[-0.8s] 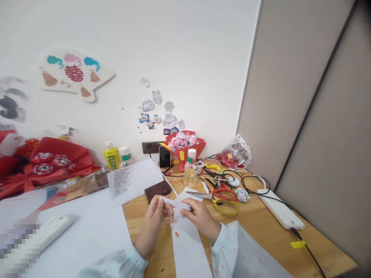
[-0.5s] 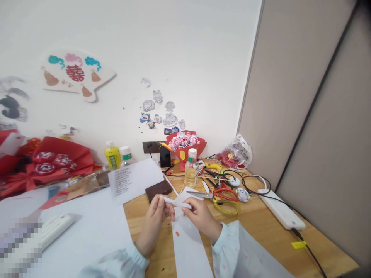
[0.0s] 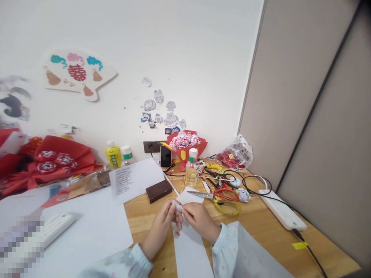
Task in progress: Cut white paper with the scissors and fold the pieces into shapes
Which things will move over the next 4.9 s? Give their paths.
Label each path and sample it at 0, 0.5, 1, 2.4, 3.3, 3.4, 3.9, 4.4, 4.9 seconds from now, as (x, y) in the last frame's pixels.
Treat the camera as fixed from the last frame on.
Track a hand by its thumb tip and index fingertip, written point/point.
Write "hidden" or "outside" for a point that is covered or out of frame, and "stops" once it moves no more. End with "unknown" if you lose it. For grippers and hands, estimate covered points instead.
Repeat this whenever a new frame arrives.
small folded white paper: (178, 207) (176, 206) (175, 205) (184, 199) (178, 210) (180, 209) (179, 209) (181, 208) (184, 203)
left hand: (178, 204)/(180, 207) (179, 205)/(176, 214) (178, 206)/(177, 213) (182, 212)/(185, 214) (173, 213)/(180, 208) (174, 212)/(180, 210) (175, 212)/(180, 206) (177, 210)/(180, 209) (169, 205)/(172, 208)
right hand: (183, 210)/(184, 220) (183, 209)/(184, 217) (182, 209)/(181, 214) (191, 202)/(189, 208) (184, 210)/(187, 215) (184, 212)/(187, 216) (184, 210)/(186, 214) (183, 211)/(185, 216) (185, 205)/(186, 203)

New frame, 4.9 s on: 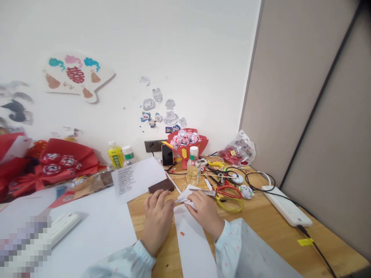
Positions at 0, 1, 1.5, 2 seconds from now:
small folded white paper: (185, 202) (185, 207) (188, 212) (181, 206)
left hand: (170, 204)/(173, 206) (174, 208)/(180, 209) (183, 213)/(187, 217) (177, 206)/(178, 211)
right hand: (187, 204)/(187, 201) (189, 203)/(188, 206) (186, 200)/(186, 202) (182, 213)/(181, 203)

